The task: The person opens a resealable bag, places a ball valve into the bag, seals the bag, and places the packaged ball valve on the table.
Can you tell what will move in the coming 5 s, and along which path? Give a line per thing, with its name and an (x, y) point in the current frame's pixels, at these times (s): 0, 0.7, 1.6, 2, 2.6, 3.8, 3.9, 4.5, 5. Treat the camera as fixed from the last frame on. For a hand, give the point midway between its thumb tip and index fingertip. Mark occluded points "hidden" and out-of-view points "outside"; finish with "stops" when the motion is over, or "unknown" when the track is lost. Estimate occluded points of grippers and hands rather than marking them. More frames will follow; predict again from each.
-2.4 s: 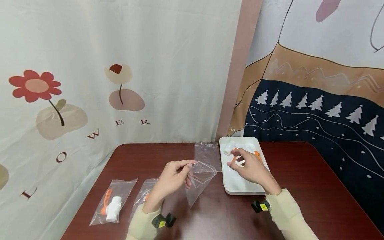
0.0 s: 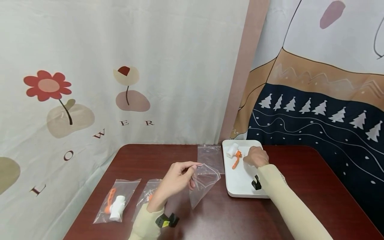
white ball valve with orange handle: hidden (251, 157) (247, 155) (242, 154) (235, 152) (222, 165) (220, 168) (216, 173) (215, 175)
left hand: (195, 167) (195, 167) (195, 170) (196, 170) (198, 170) (200, 171) stops
right hand: (245, 160) (243, 157) (242, 152) (238, 151) (233, 149) (217, 167) (216, 170) (211, 174) (211, 177)

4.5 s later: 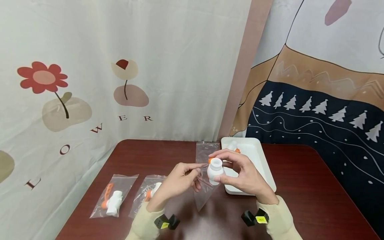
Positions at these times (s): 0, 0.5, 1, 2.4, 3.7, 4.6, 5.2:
clear resealable bag: (204, 186) (203, 186) (201, 184) (200, 180) (208, 178) (214, 185) (212, 180)
white ball valve with orange handle: (215, 171) (213, 173) (213, 176) (205, 180) (208, 179) (212, 185) (209, 180)
right hand: (209, 171) (209, 174) (207, 177) (209, 174) (206, 180) (219, 177) (224, 171)

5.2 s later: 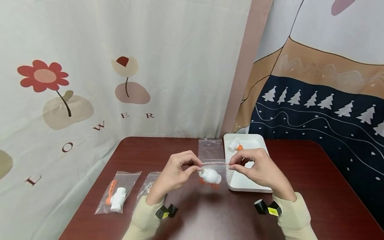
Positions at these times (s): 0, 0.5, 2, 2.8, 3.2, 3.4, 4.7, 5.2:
left hand: (197, 168) (197, 166) (207, 167) (209, 169) (208, 170) (207, 170) (209, 169) (207, 167)
right hand: (225, 168) (226, 167) (212, 170) (211, 172) (210, 172) (209, 172) (212, 171) (212, 170)

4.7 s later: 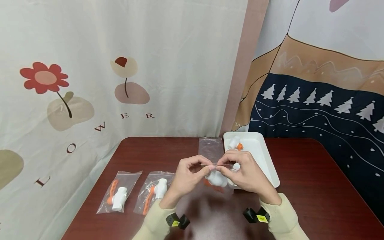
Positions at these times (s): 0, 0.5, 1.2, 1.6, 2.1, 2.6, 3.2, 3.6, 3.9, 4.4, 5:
clear resealable bag: (217, 180) (215, 181) (212, 179) (210, 176) (209, 175) (209, 177) (215, 185) (212, 184) (211, 181) (208, 177) (207, 175)
white ball valve with orange handle: (217, 179) (214, 181) (211, 179) (208, 177) (206, 176) (207, 178) (214, 185) (211, 184) (209, 181) (205, 178) (202, 176)
left hand: (208, 167) (206, 165) (202, 162) (198, 159) (195, 158) (198, 158) (210, 164) (206, 162) (201, 160) (196, 157) (193, 155)
right hand: (211, 170) (211, 168) (216, 166) (220, 164) (224, 164) (223, 165) (209, 169) (213, 169) (217, 168) (222, 165) (224, 165)

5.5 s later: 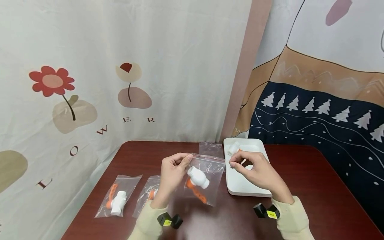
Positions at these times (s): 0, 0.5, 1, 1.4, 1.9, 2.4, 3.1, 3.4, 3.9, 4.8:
clear resealable bag: (203, 179) (192, 181) (191, 196) (190, 201) stops
white ball valve with orange handle: (197, 179) (187, 181) (187, 194) (188, 198) stops
clear resealable bag: (211, 153) (211, 153) (211, 153) (211, 153) (211, 153) (211, 153) (211, 153) (214, 157) (211, 160) (209, 161)
left hand: (188, 157) (178, 160) (179, 174) (179, 179) (174, 182) (188, 165) (211, 159) (210, 162) (207, 167) (195, 150)
right hand: (226, 166) (231, 177) (237, 192) (239, 193) stops

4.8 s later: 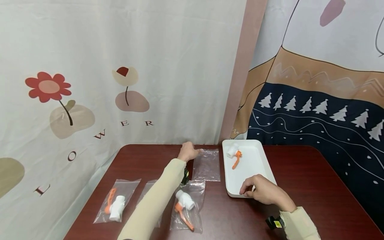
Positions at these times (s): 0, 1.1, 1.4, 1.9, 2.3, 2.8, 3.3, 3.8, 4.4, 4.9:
clear resealable bag: (206, 165) (206, 166) (206, 166) (207, 162) (203, 158) (201, 155) (201, 157) (206, 164) (215, 181) (216, 192)
left hand: (193, 152) (194, 156) (195, 156) (197, 151) (192, 146) (189, 144) (190, 146) (195, 154) (207, 170) (211, 176)
right hand: (239, 195) (239, 196) (238, 196) (238, 196) (238, 196) (238, 196) (238, 196) (232, 175) (221, 169) (221, 178)

